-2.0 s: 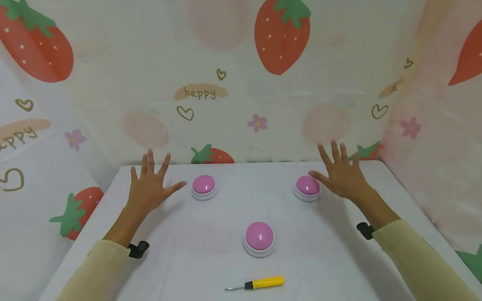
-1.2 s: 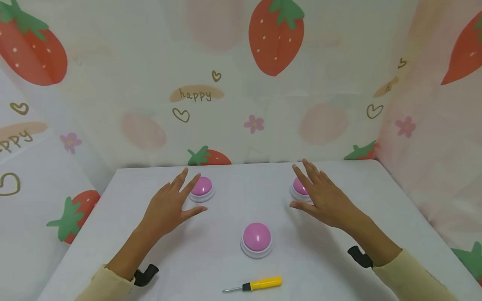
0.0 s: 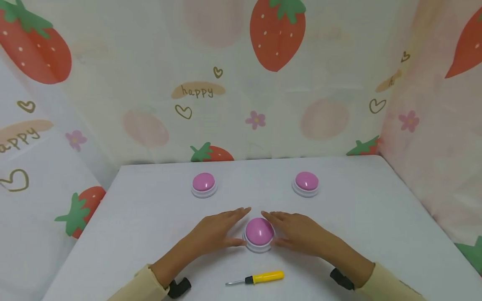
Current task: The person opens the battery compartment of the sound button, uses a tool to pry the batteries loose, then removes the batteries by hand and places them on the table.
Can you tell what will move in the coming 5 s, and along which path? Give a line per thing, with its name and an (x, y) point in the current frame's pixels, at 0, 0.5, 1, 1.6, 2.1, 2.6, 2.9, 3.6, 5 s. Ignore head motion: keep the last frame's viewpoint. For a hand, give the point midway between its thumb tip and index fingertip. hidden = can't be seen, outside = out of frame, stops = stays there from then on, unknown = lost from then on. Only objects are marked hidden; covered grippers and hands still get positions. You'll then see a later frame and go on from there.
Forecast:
pink and white sound button: (259, 235) (259, 235) (258, 235) (257, 234) (252, 226) (252, 218) (254, 209) (254, 211) (258, 200)
left hand: (245, 221) (247, 226) (248, 226) (248, 224) (245, 219) (243, 213) (244, 206) (244, 202) (249, 205)
right hand: (262, 225) (260, 227) (260, 227) (256, 226) (252, 218) (252, 212) (255, 206) (254, 200) (261, 190)

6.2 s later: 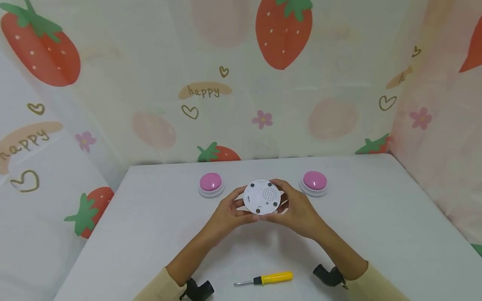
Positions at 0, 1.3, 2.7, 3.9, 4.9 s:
pink and white sound button: (262, 197) (256, 201) (258, 224) (256, 226) (255, 226)
white battery cover: (254, 198) (255, 208) (259, 230) (255, 231) (254, 231)
left hand: (252, 198) (251, 198) (256, 221) stops
right hand: (261, 196) (261, 195) (257, 222) (257, 230) (256, 232)

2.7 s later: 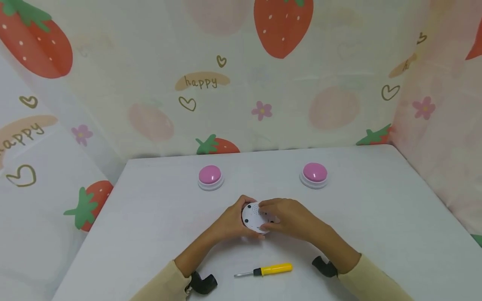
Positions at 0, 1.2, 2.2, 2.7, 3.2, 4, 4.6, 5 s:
white battery cover: (258, 223) (254, 224) (253, 224) (252, 224) (253, 223) (252, 221) (254, 217) (274, 213)
right hand: (256, 215) (256, 223) (255, 225) (252, 223) (255, 219) (259, 218) (260, 216) (276, 212)

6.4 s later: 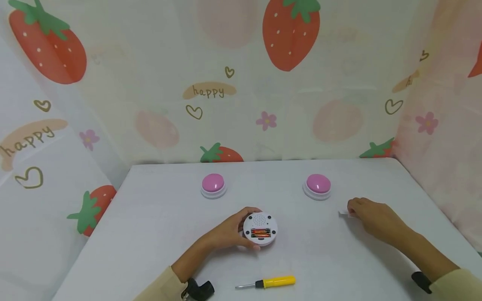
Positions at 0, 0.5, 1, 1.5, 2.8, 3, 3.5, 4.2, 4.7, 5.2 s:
yellow-handled screwdriver: (267, 283) (267, 283) (267, 283) (267, 283) (265, 281) (264, 281) (268, 252) (290, 215) stops
right hand: (343, 210) (345, 211) (342, 215) (308, 229) (265, 274) (264, 273) (265, 251) (288, 215) (285, 215) (281, 217)

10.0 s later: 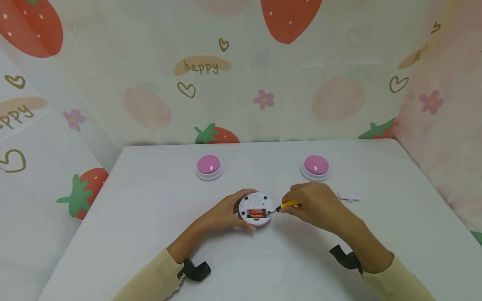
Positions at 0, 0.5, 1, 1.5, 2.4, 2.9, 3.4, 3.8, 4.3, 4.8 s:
yellow-handled screwdriver: (285, 206) (283, 206) (286, 203) (287, 204) (286, 205) (290, 207) (290, 223) (276, 244) (273, 251) (272, 254)
right hand: (277, 206) (275, 206) (278, 202) (278, 202) (277, 205) (284, 208) (284, 222) (272, 242) (269, 248) (268, 250)

